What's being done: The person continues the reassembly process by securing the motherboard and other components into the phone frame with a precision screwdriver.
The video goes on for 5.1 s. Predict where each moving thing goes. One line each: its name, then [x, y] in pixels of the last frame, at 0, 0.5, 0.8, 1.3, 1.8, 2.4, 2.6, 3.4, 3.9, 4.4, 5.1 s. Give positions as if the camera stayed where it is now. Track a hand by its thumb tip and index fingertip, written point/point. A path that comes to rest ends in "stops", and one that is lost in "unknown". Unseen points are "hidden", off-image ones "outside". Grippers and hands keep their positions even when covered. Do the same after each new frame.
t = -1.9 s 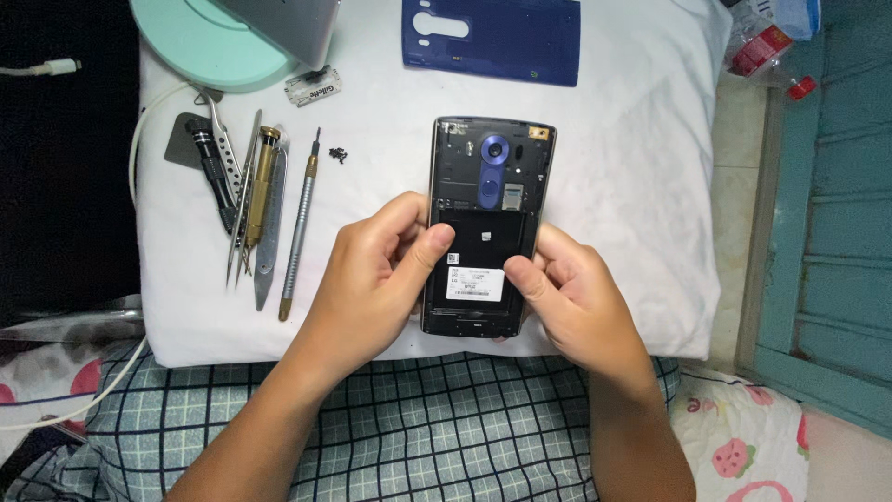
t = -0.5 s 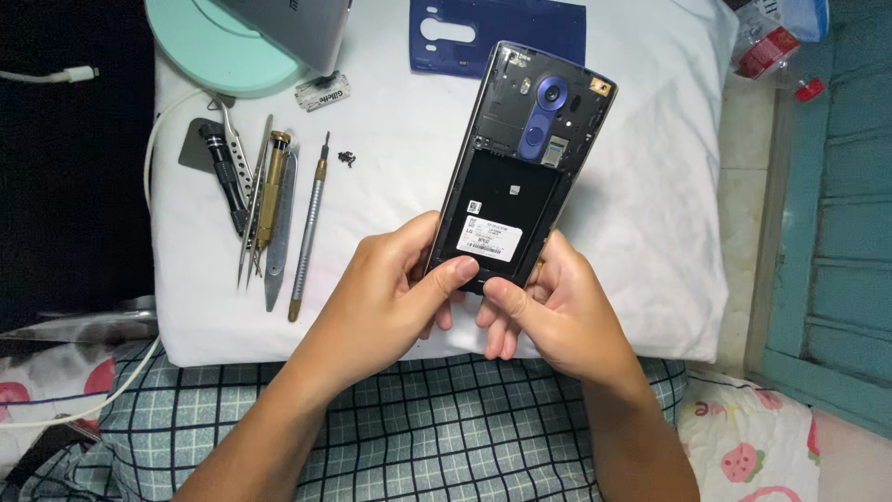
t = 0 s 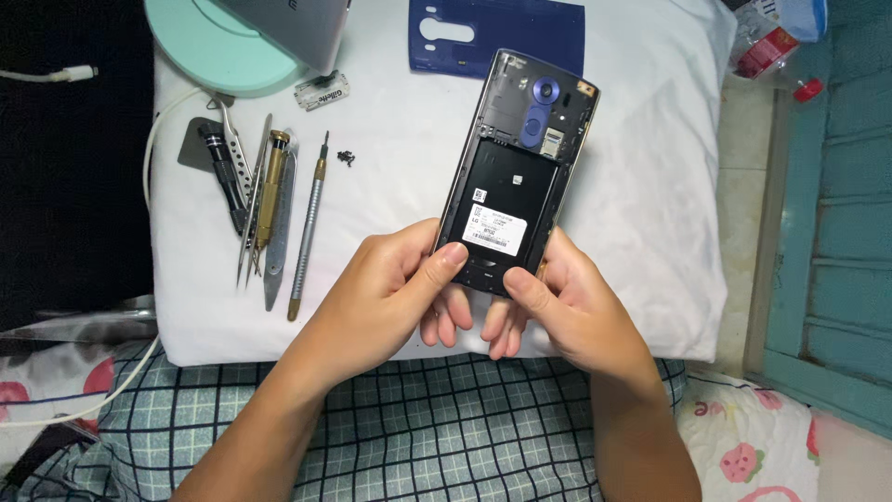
black smartphone with back cover removed: [514, 176] [540, 181] [516, 231] [519, 256] [531, 259] [526, 275] [520, 269] [507, 238] [515, 222] stops
gold precision screwdriver: [269, 195] [269, 195] [269, 195] [269, 195] [269, 195] [269, 195] [269, 195] [269, 195] [288, 181] [286, 145] [278, 140]
left hand: [464, 249]/[468, 278] [471, 254]/[470, 254] [448, 248]/[421, 270] [472, 274]/[448, 280] [488, 336]/[485, 241] [462, 257]/[466, 261] [450, 250]/[456, 258] [242, 187]/[237, 202] [300, 179]/[271, 182] [301, 137]/[269, 117] [284, 131]/[255, 117]
right hand: [510, 273]/[494, 246] [542, 252]/[550, 190] [475, 286]/[535, 190] [476, 306]/[494, 213] [521, 295]/[517, 202] [531, 311]/[494, 225] [512, 297]/[493, 218] [486, 285]/[475, 205] [449, 279]/[462, 184] [445, 275]/[463, 188] [447, 264]/[471, 186]

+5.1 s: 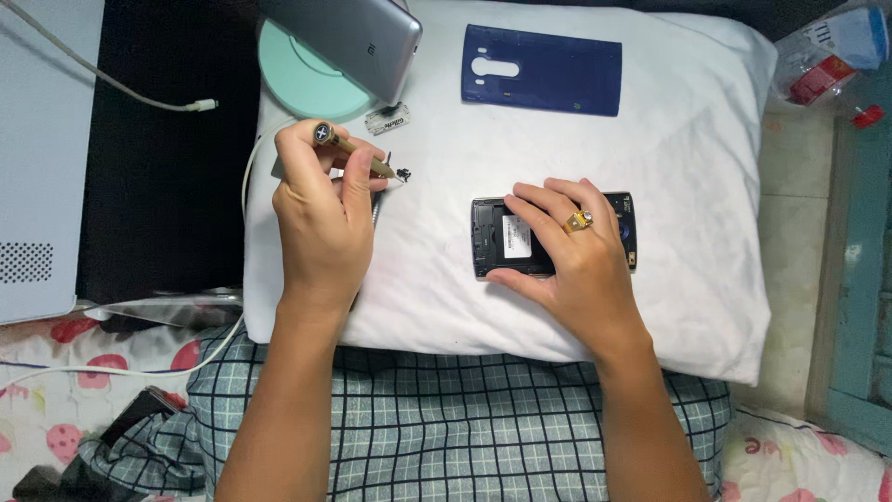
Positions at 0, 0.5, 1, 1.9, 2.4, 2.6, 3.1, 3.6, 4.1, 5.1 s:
gold precision screwdriver: [360, 155] [405, 167] [469, 197] [464, 195] [466, 196] [466, 196] [455, 174] [463, 164] [469, 167] [477, 172]
left hand: [360, 150]/[339, 139] [382, 156]/[365, 149] [457, 190]/[435, 183] [458, 189]/[438, 184] [463, 193]/[440, 186] [463, 194]/[440, 186] [449, 180]/[419, 156] [471, 177]/[446, 152] [475, 177]/[460, 151] [492, 185]/[485, 152]
right hand: [487, 271]/[512, 201] [504, 242]/[524, 207] [495, 256]/[509, 234] [503, 246]/[511, 248] [503, 246]/[512, 249] [502, 247]/[510, 249] stops

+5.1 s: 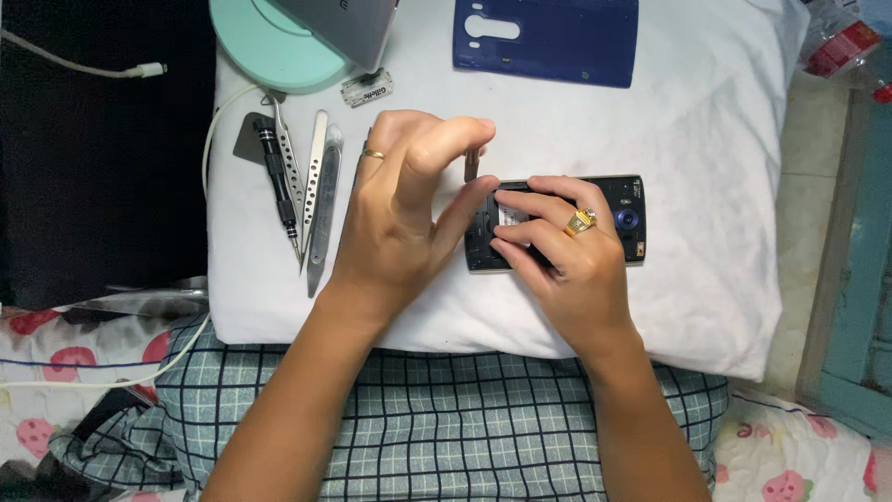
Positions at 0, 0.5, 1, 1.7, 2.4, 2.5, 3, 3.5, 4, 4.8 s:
gold precision screwdriver: [472, 162] [474, 162] [478, 163] [454, 196] [474, 206] [474, 206] [474, 194] hidden hidden hidden
left hand: [489, 171]/[481, 133] [477, 166]/[481, 131] [467, 172]/[489, 134] [472, 213]/[416, 151] [489, 227]/[448, 173] [491, 226]/[452, 176] [470, 207]/[460, 179] [484, 199]/[498, 186] [471, 201]/[507, 181] [469, 205]/[502, 170]
right hand: [493, 231]/[504, 237] [494, 234]/[509, 244] [503, 226]/[507, 233] [505, 230]/[521, 243] [502, 232]/[516, 244] [501, 233]/[516, 243] [474, 257]/[492, 202] [474, 260]/[494, 204] [475, 262]/[497, 209] [475, 262]/[501, 216]

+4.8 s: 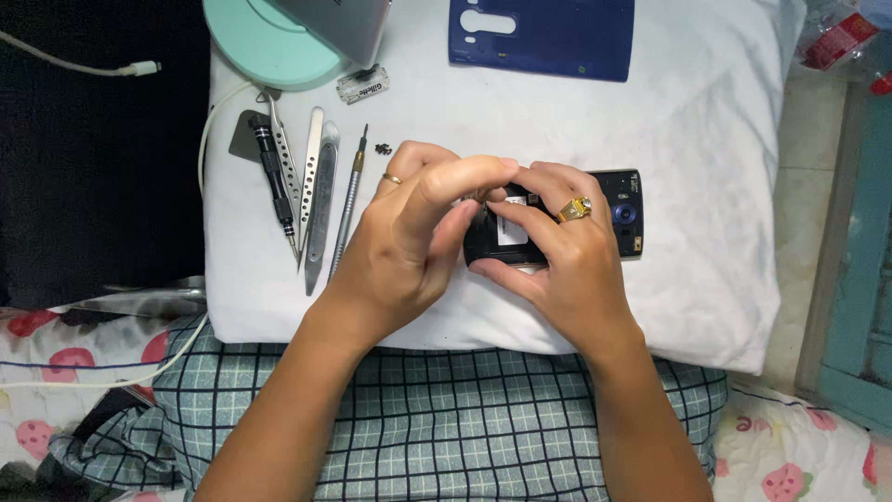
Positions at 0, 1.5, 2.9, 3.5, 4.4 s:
gold precision screwdriver: hidden hidden [399, 152] [451, 179] [455, 183]
left hand: [466, 202]/[498, 165] [484, 202]/[498, 163] [426, 164]/[393, 137] [472, 194]/[450, 163] [476, 199]/[456, 171]
right hand: [473, 259]/[499, 212] [472, 257]/[490, 204] [485, 237]/[505, 196] [501, 224]/[510, 230] [503, 223]/[512, 233]

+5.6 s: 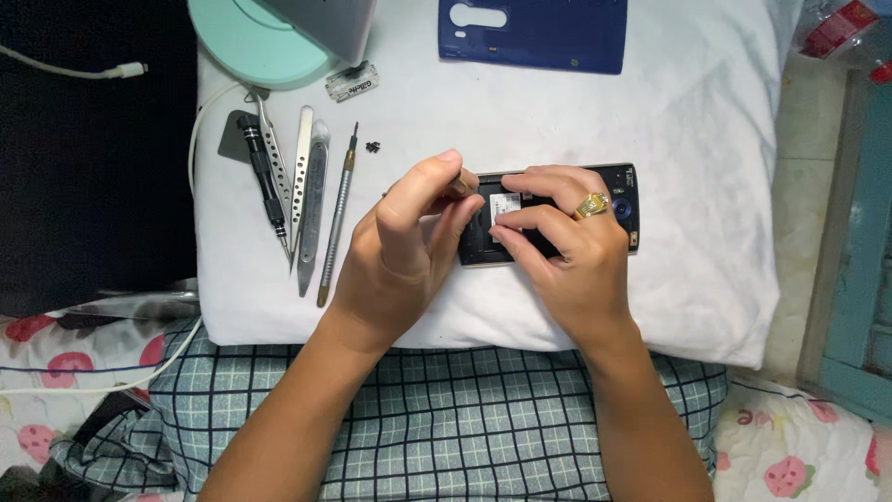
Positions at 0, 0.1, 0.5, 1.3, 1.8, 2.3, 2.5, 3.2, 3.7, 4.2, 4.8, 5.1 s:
gold precision screwdriver: [463, 183] [465, 184] hidden hidden hidden hidden hidden [475, 202] [482, 206] [495, 216] hidden hidden
left hand: [468, 201]/[445, 165] [469, 201]/[447, 166] [486, 192]/[500, 181] [486, 177]/[493, 151] [486, 180]/[500, 159] [486, 182]/[506, 153] [489, 180]/[505, 159] [489, 225]/[446, 182] [493, 226]/[456, 188] [503, 229]/[484, 207] [467, 212]/[477, 191] [474, 215]/[481, 195]
right hand: [494, 216]/[505, 227] [494, 215]/[505, 225] [498, 212]/[504, 221] [505, 205]/[506, 213] [503, 209]/[510, 224] [515, 206]/[516, 216] [520, 202]/[517, 206] [505, 213]/[526, 229] [502, 218]/[521, 234] [495, 220]/[513, 228] [465, 256]/[482, 195] [464, 259]/[484, 198]

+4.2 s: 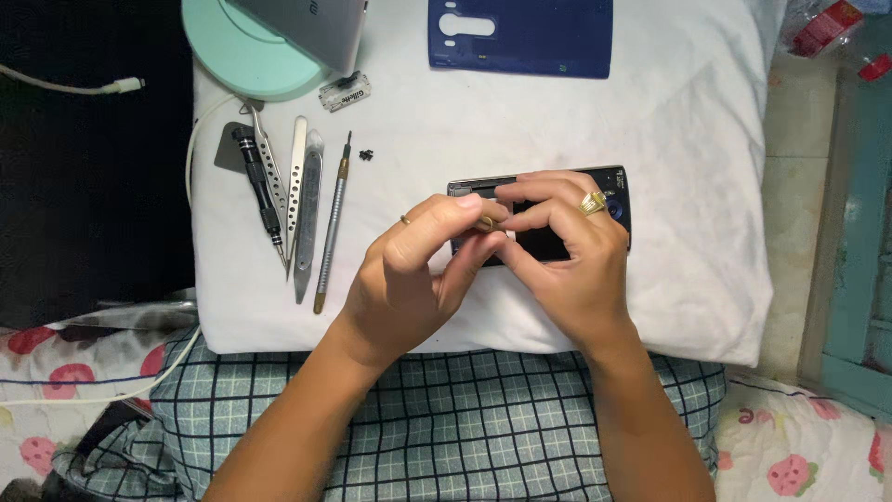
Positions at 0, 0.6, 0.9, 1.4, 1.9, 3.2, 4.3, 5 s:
gold precision screwdriver: [484, 222] hidden hidden hidden hidden hidden [312, 129] [357, 154]
left hand: [493, 234]/[471, 213] [458, 218]/[465, 198] [465, 221]/[469, 201] [457, 212]/[483, 206] [466, 205]/[483, 197] [468, 209]/[481, 192] [330, 132]/[305, 113] [377, 159]/[346, 136]
right hand: [486, 225]/[505, 232] [459, 261]/[473, 201] [458, 264]/[476, 203] [460, 262]/[482, 216] [465, 256]/[484, 220] [464, 259]/[484, 220] [457, 268]/[479, 212] [470, 245]/[489, 201]

